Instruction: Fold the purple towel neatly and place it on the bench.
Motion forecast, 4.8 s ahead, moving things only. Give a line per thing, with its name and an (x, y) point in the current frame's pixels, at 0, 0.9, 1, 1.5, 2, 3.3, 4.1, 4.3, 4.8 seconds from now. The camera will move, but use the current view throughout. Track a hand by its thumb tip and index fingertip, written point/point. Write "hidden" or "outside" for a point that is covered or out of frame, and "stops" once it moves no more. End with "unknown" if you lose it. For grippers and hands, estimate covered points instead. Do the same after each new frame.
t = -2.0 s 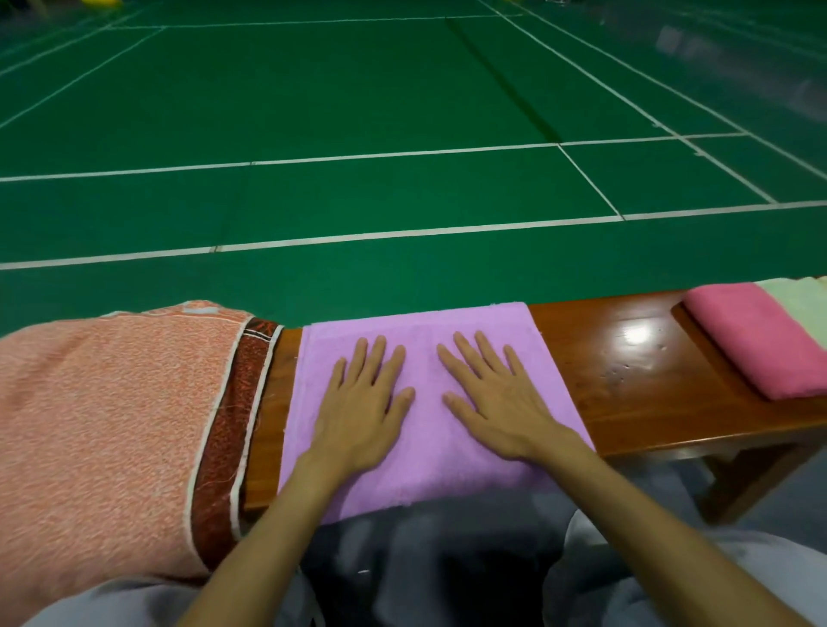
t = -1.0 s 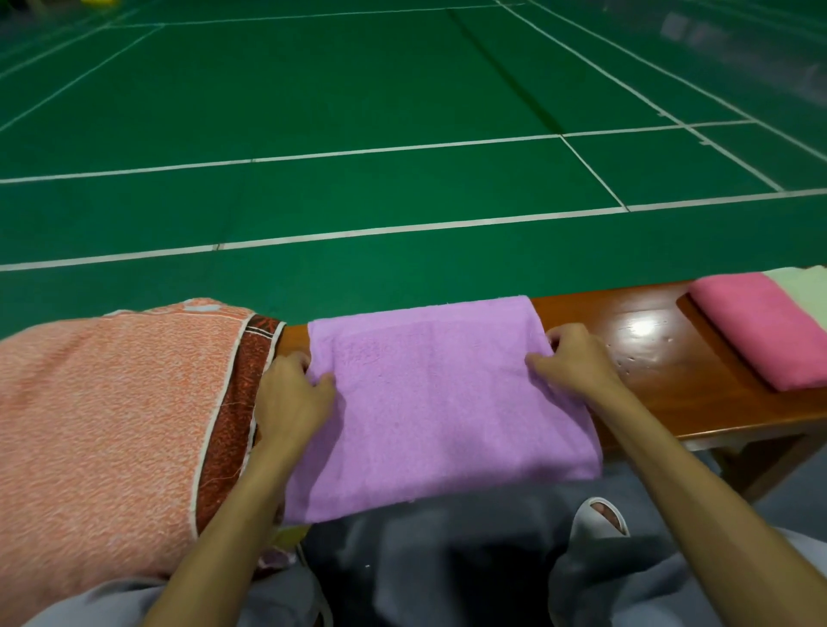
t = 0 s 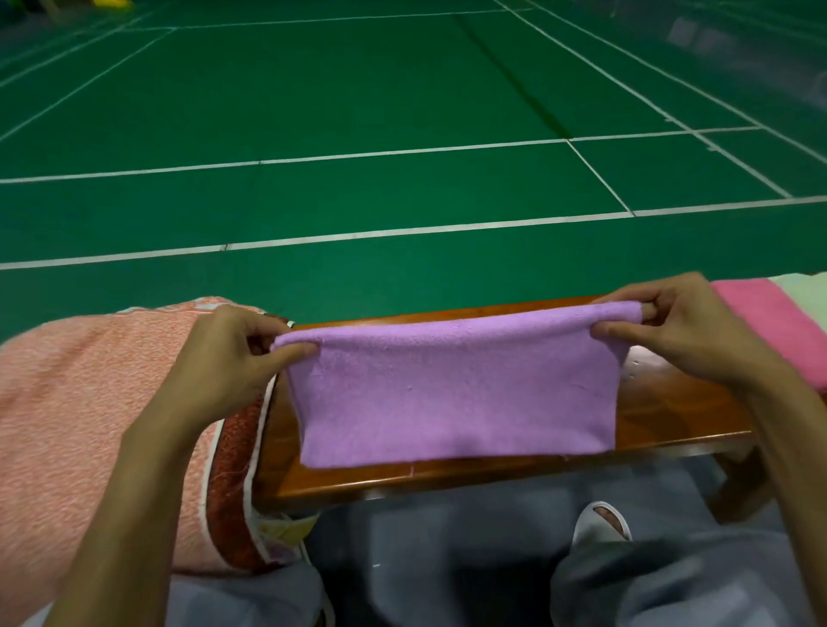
purple towel: (455, 388) (446, 390) (446, 390) (446, 390) (443, 388) (405, 394) (411, 391) (411, 391) (417, 380)
left hand: (316, 345)/(307, 351) (369, 366)/(352, 368) (404, 368)/(391, 342) (387, 383)/(361, 339) (430, 386)/(409, 336) (373, 408)/(382, 336) (380, 386)/(366, 340) (379, 386)/(361, 340) (417, 429)/(409, 368)
right hand: (596, 330)/(587, 320) (576, 375)/(574, 366) (521, 359)/(527, 335) (503, 366)/(510, 324) (521, 352)/(553, 351) (452, 357)/(449, 313) (443, 380)/(446, 331) (457, 371)/(465, 326) (447, 469)/(451, 368)

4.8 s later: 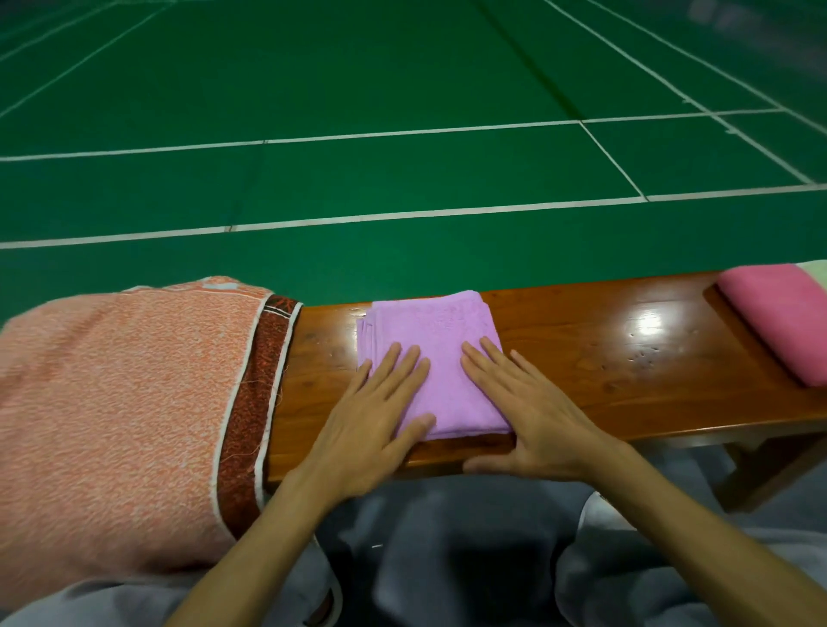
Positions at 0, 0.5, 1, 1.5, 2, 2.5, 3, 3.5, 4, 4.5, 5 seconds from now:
purple towel: (433, 365) (437, 378) (433, 364) (433, 365) (433, 365) (433, 365) (444, 355) (557, 333) (716, 334) (742, 331) (738, 328)
left hand: (433, 413)/(424, 352) (399, 396)/(402, 400) (383, 326)/(374, 359) (449, 347)/(436, 300) (393, 366)/(373, 333) (364, 337)/(344, 365) (398, 336)/(379, 362) (481, 304)/(478, 307) (656, 279)/(648, 273) (753, 354)/(722, 308) (714, 335)/(706, 290)
right hand: (464, 454)/(467, 352) (506, 385)/(502, 387) (477, 317)/(493, 343) (464, 334)/(457, 301) (481, 357)/(472, 318) (495, 337)/(495, 308) (479, 328)/(493, 337) (604, 310)/(610, 287) (779, 345)/(770, 335) (764, 344)/(785, 324) (727, 315)/(742, 286)

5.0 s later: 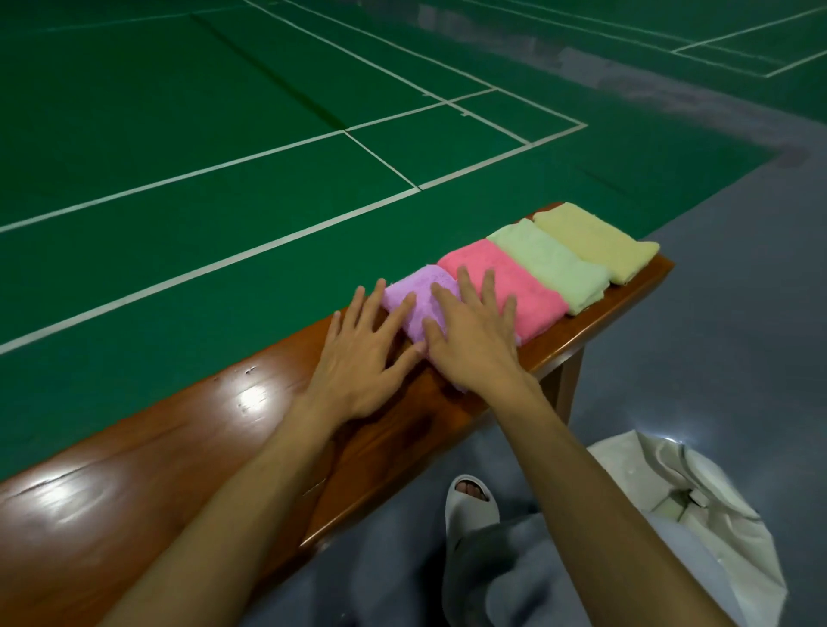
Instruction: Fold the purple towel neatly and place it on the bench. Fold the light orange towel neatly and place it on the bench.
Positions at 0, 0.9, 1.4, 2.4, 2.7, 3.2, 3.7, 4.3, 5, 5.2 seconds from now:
light orange patterned towel: outside outside outside (181, 529) (171, 544) (171, 544) (187, 537) (120, 583) (132, 564) (133, 534)
left hand: (420, 341)/(410, 294) outside outside (14, 559)/outside (64, 537)/(32, 482) (66, 567)/outside (2, 594)/outside outside outside outside
right hand: (429, 314)/(437, 279) outside outside (272, 361)/(284, 359) (197, 440)/(224, 374) (249, 436)/(252, 377) (309, 411)/(321, 415) (258, 436)/(266, 391) (277, 361)/(261, 360) (249, 325)/(223, 332)

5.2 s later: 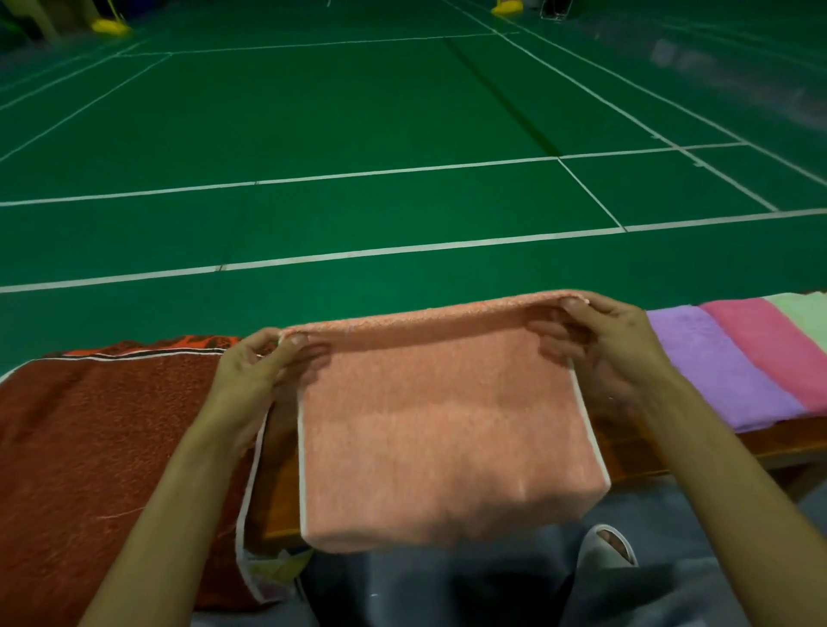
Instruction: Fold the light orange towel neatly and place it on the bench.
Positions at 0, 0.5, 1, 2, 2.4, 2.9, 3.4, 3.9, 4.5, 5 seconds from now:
light orange patterned towel: (446, 420) (428, 379) (431, 438) (434, 435) (433, 437) (425, 438) (442, 437) (441, 419) (447, 409) (432, 396)
right hand: (559, 305)/(548, 303) (591, 379)/(576, 372) (566, 442)/(561, 454) (526, 376)/(543, 371) (524, 365)/(535, 376) (511, 383)/(520, 374) (522, 396)/(522, 389) (572, 366)/(548, 309) (589, 353)/(570, 335) (581, 408)/(563, 391)

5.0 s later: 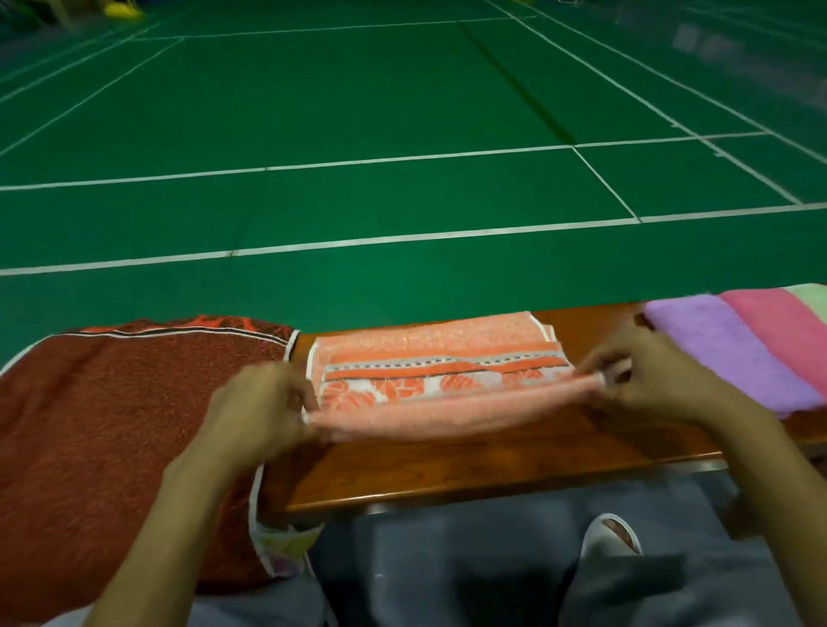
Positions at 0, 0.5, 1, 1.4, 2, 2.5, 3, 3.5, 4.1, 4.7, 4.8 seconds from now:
light orange patterned towel: (443, 379) (446, 397) (446, 397) (447, 399) (470, 396) (393, 409) (397, 403) (397, 403) (444, 397) (436, 402) (441, 396)
left hand: (334, 437)/(310, 417) (439, 385)/(419, 337) (370, 381)/(347, 342) (438, 386)/(418, 338) (421, 323)/(432, 323) (365, 395)/(369, 357) (377, 374)/(364, 326) (376, 384)/(367, 344) (440, 423)/(433, 370) (403, 417)/(411, 409) (402, 389)/(407, 396)
right hand: (594, 394)/(575, 377) (452, 384)/(449, 339) (523, 364)/(536, 325) (526, 357)/(550, 361) (529, 326)/(533, 290) (450, 357)/(449, 325) (439, 377)/(437, 331) (441, 397)/(443, 350) (467, 450)/(471, 371) (490, 414)/(485, 403) (487, 377)/(478, 375)

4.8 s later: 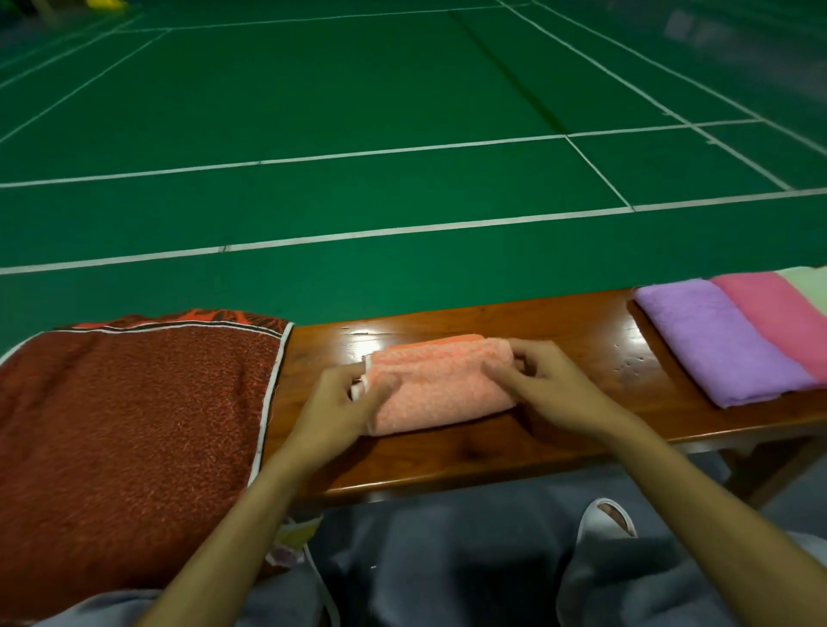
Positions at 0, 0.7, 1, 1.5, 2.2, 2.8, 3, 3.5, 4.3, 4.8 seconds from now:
light orange patterned towel: (437, 384) (452, 369) (442, 372) (442, 372) (435, 369) (517, 364) (574, 337) (647, 347) (658, 344) (658, 344)
left hand: (398, 377)/(402, 385) (451, 361)/(453, 327) (438, 358)/(441, 334) (395, 345)/(399, 326) (410, 363)/(373, 384) (472, 343)/(462, 334) (540, 297)/(519, 297) (632, 312)/(588, 289) (704, 366)/(679, 318) (533, 339)/(518, 288)
right hand: (482, 364)/(473, 362) (477, 332)/(482, 312) (457, 353)/(455, 325) (486, 356)/(477, 326) (477, 338)/(504, 370) (561, 350)/(565, 333) (628, 325)/(622, 343) (695, 354)/(717, 356) (702, 338)/(717, 309) (631, 322)/(637, 284)

